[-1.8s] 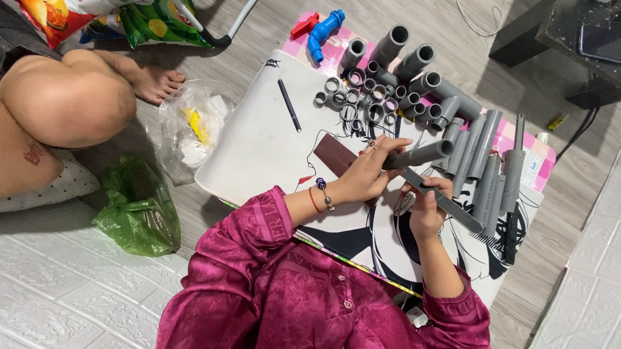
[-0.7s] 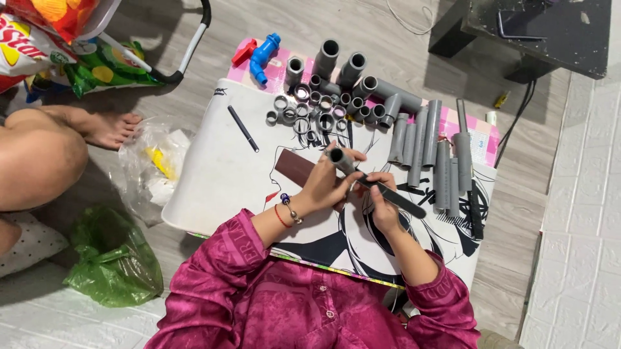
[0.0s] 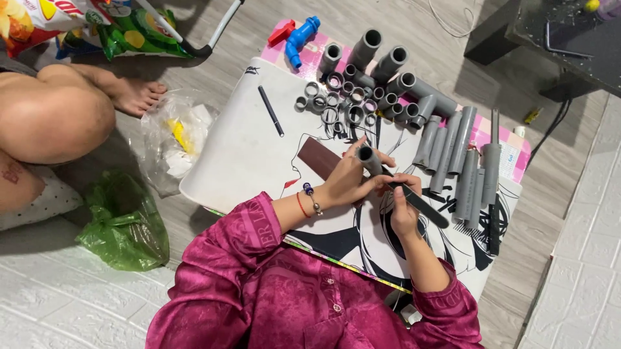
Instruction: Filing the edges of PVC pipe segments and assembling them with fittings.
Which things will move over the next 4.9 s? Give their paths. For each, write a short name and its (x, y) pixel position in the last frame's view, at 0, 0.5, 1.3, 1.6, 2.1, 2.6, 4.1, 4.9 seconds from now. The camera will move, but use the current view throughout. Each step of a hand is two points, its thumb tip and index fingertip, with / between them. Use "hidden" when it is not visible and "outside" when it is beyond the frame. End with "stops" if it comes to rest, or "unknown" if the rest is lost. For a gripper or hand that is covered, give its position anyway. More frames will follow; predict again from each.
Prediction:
grey PVC pipe segment: (370, 161) (376, 162) (364, 147) (375, 160) (374, 161) (388, 182) (369, 162) (373, 143)
long black nail file: (415, 200) (420, 203) (413, 200) (421, 205) (423, 202) (425, 201) (425, 194) (426, 192)
left hand: (391, 178)/(382, 166) (391, 176)/(385, 159) (387, 171)/(381, 150) (391, 182)/(382, 158) (391, 178)/(382, 156) (396, 186)/(394, 168) (392, 178)/(382, 163) (383, 168)/(380, 153)
right hand: (400, 186)/(395, 179) (404, 189)/(400, 181) (403, 190)/(398, 181) (405, 192)/(399, 182) (409, 192)/(403, 184) (407, 186)/(401, 179) (416, 188)/(417, 180) (421, 188)/(420, 181)

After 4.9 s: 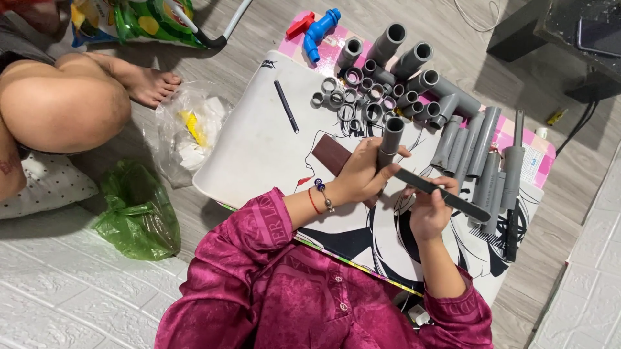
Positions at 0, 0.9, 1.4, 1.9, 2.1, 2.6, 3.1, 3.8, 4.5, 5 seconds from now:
grey PVC pipe segment: (390, 142) (385, 140) (387, 141) (395, 144) (410, 145) (231, 66) (207, 76) (409, 129) (400, 132) (412, 152)
left hand: (399, 169)/(397, 152) (402, 172)/(398, 158) (402, 171)/(394, 155) (401, 173)/(398, 154) (403, 171)/(397, 147) (233, 64)/(247, 53) (189, 70)/(203, 70) (421, 162)/(416, 144) (416, 167)/(404, 147) (415, 177)/(410, 153)
right hand: (437, 190)/(435, 182) (422, 185)/(420, 180) (429, 185)/(426, 178) (435, 184)/(432, 177) (436, 183)/(435, 177) (430, 185)/(431, 175) (429, 184)/(431, 174) (438, 178)/(434, 171) (438, 183)/(434, 174) (429, 185)/(424, 176)

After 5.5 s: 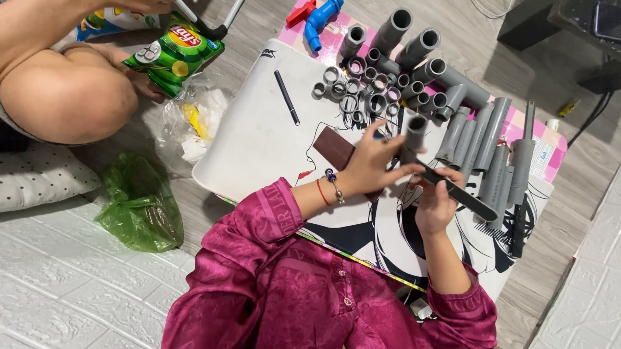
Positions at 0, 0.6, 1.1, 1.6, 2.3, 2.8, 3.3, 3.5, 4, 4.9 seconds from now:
grey PVC pipe segment: (412, 142) (415, 139) (401, 125) (398, 122) (400, 128) (413, 135) (405, 122) (408, 120) (406, 120) (401, 129)
long black nail file: (455, 191) (451, 193) (448, 190) (449, 190) (452, 190) (448, 191) (445, 192) (442, 192) stops
left hand: (423, 174)/(417, 148) (423, 170)/(412, 151) (420, 159)/(409, 139) (419, 158)/(410, 137) (420, 163)/(409, 143) (422, 170)/(406, 149) (417, 162)/(398, 136) (415, 160)/(399, 135) (414, 158)/(398, 139) (414, 163)/(396, 146)

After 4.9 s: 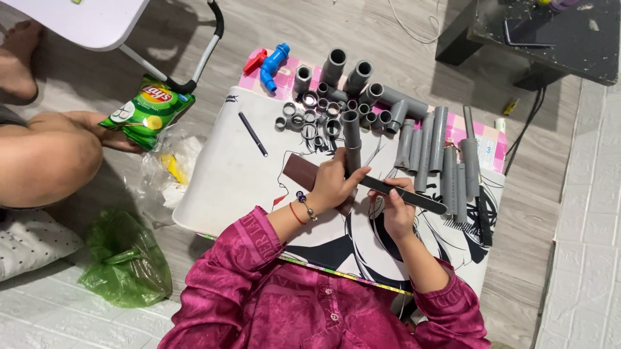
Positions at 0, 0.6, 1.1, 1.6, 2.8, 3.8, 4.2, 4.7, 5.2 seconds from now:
grey PVC pipe segment: (352, 142) (354, 140) (351, 140) (359, 145) (330, 150) (312, 133) (316, 139) (327, 142) (330, 135)
long black nail file: (402, 195) (399, 196) (402, 192) (402, 194) (393, 185) (410, 186) (401, 186) (396, 183) (401, 179)
left hand: (368, 169)/(352, 157) (367, 166)/(353, 155) (365, 160)/(359, 150) (371, 168)/(362, 153) (369, 162)/(353, 153) (346, 136)/(336, 136) (342, 138)/(340, 136) (350, 148)/(348, 134) (356, 150)/(358, 141)
right hand: (394, 189)/(387, 182) (392, 190)/(387, 182) (398, 186)/(393, 180) (395, 186)/(390, 180) (398, 185)/(383, 162) (419, 187)/(405, 163) (408, 185)/(395, 163) (401, 181)/(389, 161) (409, 181)/(395, 161)

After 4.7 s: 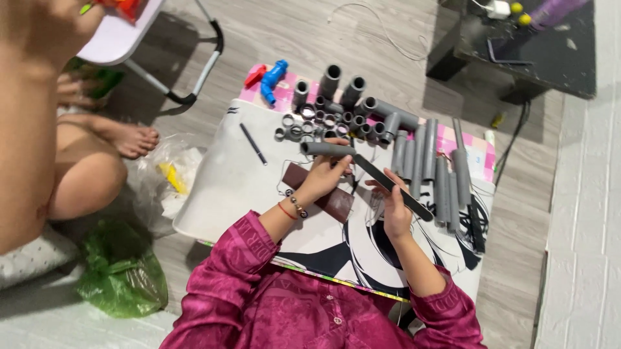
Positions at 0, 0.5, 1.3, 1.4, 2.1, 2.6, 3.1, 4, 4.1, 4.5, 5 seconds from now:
grey PVC pipe segment: (327, 149) (331, 142) (338, 148) (337, 148) (336, 153) (337, 152) (316, 134) (319, 138) (321, 136) (318, 143) (340, 173)
left hand: (350, 155)/(347, 141) (356, 157)/(357, 148) (361, 165)/(357, 156) (363, 165)/(359, 156) (367, 169)/(364, 158) (367, 167)/(363, 157) (341, 144)/(348, 147) (340, 148)/(343, 143) (340, 148)/(343, 142) (342, 147)/(347, 140) (370, 178)/(364, 166)
right hand: (399, 186)/(386, 167) (406, 186)/(392, 168) (397, 186)/(387, 169) (392, 187)/(386, 169) (393, 187)/(386, 167) (397, 186)/(389, 167) (403, 188)/(392, 174) (388, 192)/(372, 186) (388, 192)/(372, 186) (388, 192)/(372, 186) (392, 189)/(384, 176)

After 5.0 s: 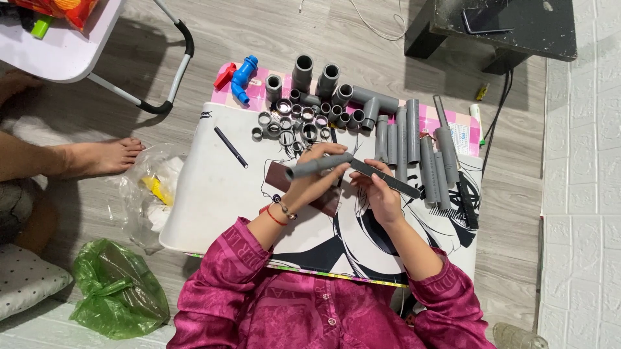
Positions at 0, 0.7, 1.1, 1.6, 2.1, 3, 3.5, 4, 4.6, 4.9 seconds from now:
grey PVC pipe segment: (318, 166) (328, 186) (330, 188) (324, 183) (327, 187) (327, 184) (332, 190) (267, 104) (326, 187) (325, 184)
long black nail file: (382, 177) (379, 178) (375, 179) (376, 178) (370, 175) (369, 174) (371, 176) (369, 172) (365, 174) (364, 175)
left hand: (349, 167)/(342, 155) (353, 168)/(342, 164) (355, 170)/(343, 165) (352, 165)/(339, 161) (355, 169)/(341, 163) (356, 166)/(340, 160) (354, 164)/(344, 163) (290, 133)/(287, 127) (358, 187)/(350, 177) (357, 176)/(346, 169)
right hand: (375, 174)/(365, 161) (374, 177)/(360, 158) (373, 177)/(359, 157) (376, 177)/(360, 155) (378, 176)/(362, 152) (390, 178)/(363, 152) (391, 176)/(363, 151) (393, 175)/(365, 150) (386, 176)/(362, 153) (387, 176)/(358, 156)

